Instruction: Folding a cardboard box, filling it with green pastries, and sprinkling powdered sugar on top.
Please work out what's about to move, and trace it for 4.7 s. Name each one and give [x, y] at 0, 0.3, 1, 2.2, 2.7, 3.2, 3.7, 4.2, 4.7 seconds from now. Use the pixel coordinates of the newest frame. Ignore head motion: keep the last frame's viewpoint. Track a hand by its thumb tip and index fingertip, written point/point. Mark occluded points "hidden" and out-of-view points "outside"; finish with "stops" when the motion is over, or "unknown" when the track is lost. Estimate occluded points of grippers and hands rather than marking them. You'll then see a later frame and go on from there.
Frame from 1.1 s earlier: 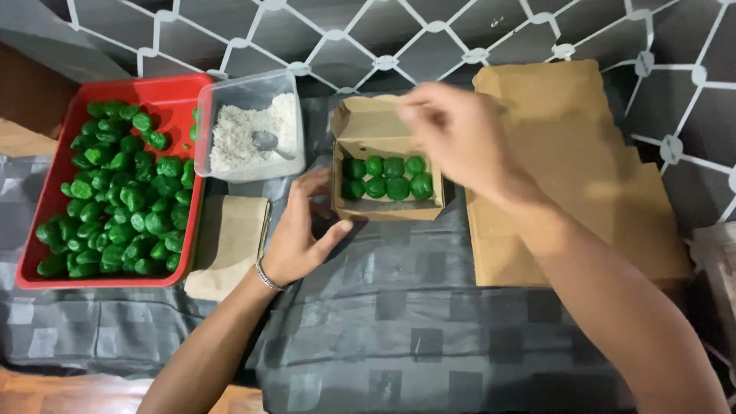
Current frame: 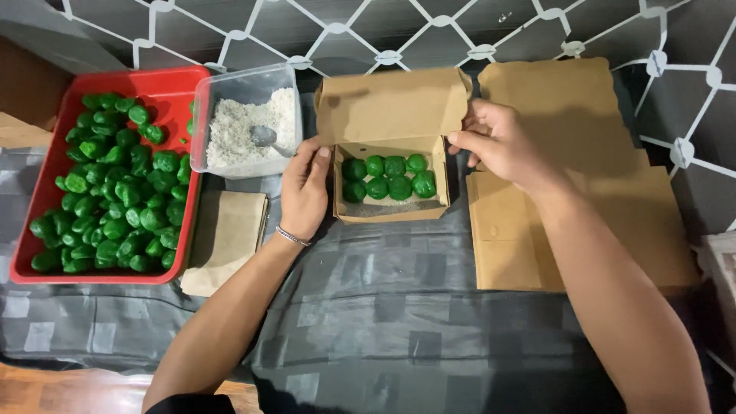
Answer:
left hand: [323, 150]/[335, 140] [324, 152]/[329, 150] [320, 161]/[330, 143] [320, 160]/[332, 153] [315, 165]/[330, 143] [339, 169]/[337, 152] [345, 228]/[352, 168] [350, 226]/[351, 167] [352, 224]/[348, 164]
right hand: [451, 138]/[450, 126] [454, 138]/[449, 125] [457, 151]/[452, 136] [454, 150]/[447, 136] [463, 162]/[455, 142] [461, 189]/[446, 162] [453, 207]/[445, 185] [450, 198]/[449, 182] [446, 199]/[447, 182]

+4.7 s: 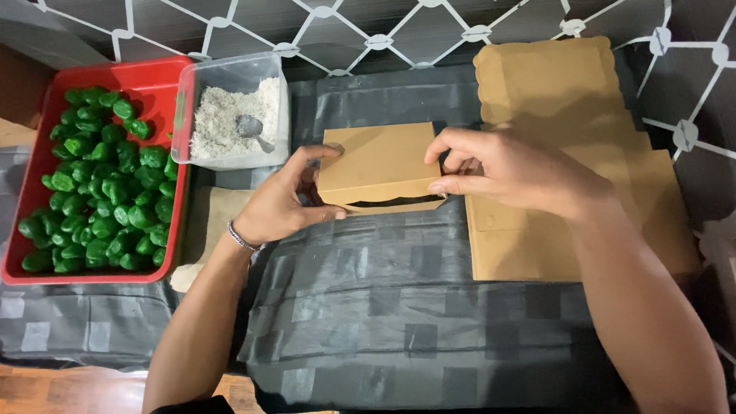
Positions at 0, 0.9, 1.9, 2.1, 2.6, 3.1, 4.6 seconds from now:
left hand: [343, 218]/[337, 156] [345, 214]/[339, 161] [344, 220]/[343, 167] [344, 220]/[342, 168] [343, 216]/[347, 164] [342, 198]/[348, 166] [372, 191]/[318, 124]
right hand: [438, 191]/[439, 173] [438, 184]/[443, 174] [453, 201]/[429, 154] [455, 201]/[430, 157] [453, 205]/[434, 160] [438, 189]/[432, 142] [407, 143]/[447, 96]

